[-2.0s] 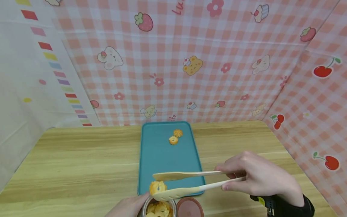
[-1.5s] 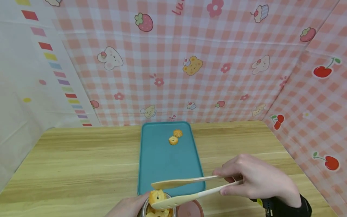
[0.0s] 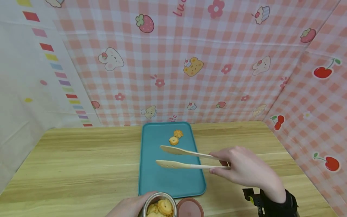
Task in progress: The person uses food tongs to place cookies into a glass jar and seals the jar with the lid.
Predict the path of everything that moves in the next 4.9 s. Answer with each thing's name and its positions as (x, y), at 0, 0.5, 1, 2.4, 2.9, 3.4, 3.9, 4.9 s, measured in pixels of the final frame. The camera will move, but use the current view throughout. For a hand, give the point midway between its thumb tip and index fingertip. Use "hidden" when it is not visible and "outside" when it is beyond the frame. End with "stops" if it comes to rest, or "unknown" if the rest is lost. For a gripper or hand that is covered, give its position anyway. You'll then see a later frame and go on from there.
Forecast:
cream food tongs: (207, 162) (206, 150) (203, 149) (201, 150) (201, 151) (206, 154) (207, 167) (211, 187)
golden swirl cookie: (174, 141) (174, 141) (174, 141) (173, 141) (172, 143) (166, 148) (158, 168) (156, 203)
right hand: (208, 166) (207, 156) (203, 153) (201, 155) (200, 152) (203, 158) (206, 168) (213, 187)

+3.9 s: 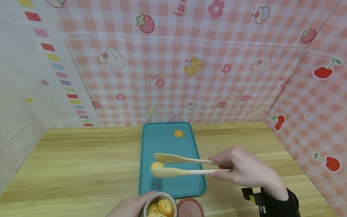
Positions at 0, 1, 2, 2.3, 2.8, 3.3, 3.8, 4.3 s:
cream food tongs: (207, 167) (211, 187) (206, 176) (205, 167) (208, 148) (207, 145) stops
golden swirl cookie: (158, 167) (156, 202) (154, 210) stops
right hand: (206, 167) (213, 187) (207, 175) (204, 167) (205, 151) (204, 149) stops

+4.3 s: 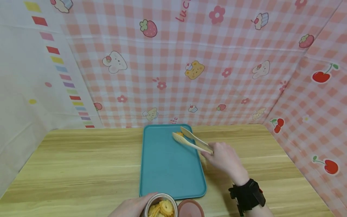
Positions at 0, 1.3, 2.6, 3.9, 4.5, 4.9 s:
cream food tongs: (206, 148) (208, 153) (214, 187) (208, 161) (218, 146) (225, 143)
golden flower-shaped cookie: (179, 135) hidden (161, 202) (167, 208) stops
right hand: (202, 150) (205, 154) (216, 186) (205, 163) (213, 151) (219, 146)

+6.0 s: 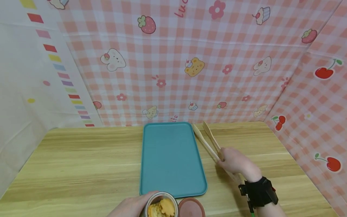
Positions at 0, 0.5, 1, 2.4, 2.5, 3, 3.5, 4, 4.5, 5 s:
round reddish-brown jar lid: (191, 210) (191, 210) (191, 210) (191, 210) (191, 210) (190, 214) (191, 213) (193, 198) (177, 189) (166, 202)
right hand: (216, 159) (214, 163) (210, 153) (178, 208) (177, 210) (177, 213) (178, 210) (184, 196) (170, 187) (156, 200)

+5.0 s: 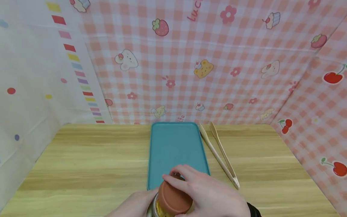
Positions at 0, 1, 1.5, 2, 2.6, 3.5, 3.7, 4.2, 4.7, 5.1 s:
round reddish-brown jar lid: (175, 197) (169, 203) stops
right hand: (165, 194) (159, 201) (157, 203) (156, 204) (155, 206) (156, 202) (156, 202) (157, 200) (156, 204) (158, 201)

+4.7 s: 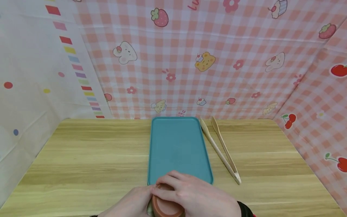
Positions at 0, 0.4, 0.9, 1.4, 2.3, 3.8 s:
right hand: (155, 200) (158, 197) (156, 199) (157, 201) (163, 201) unknown

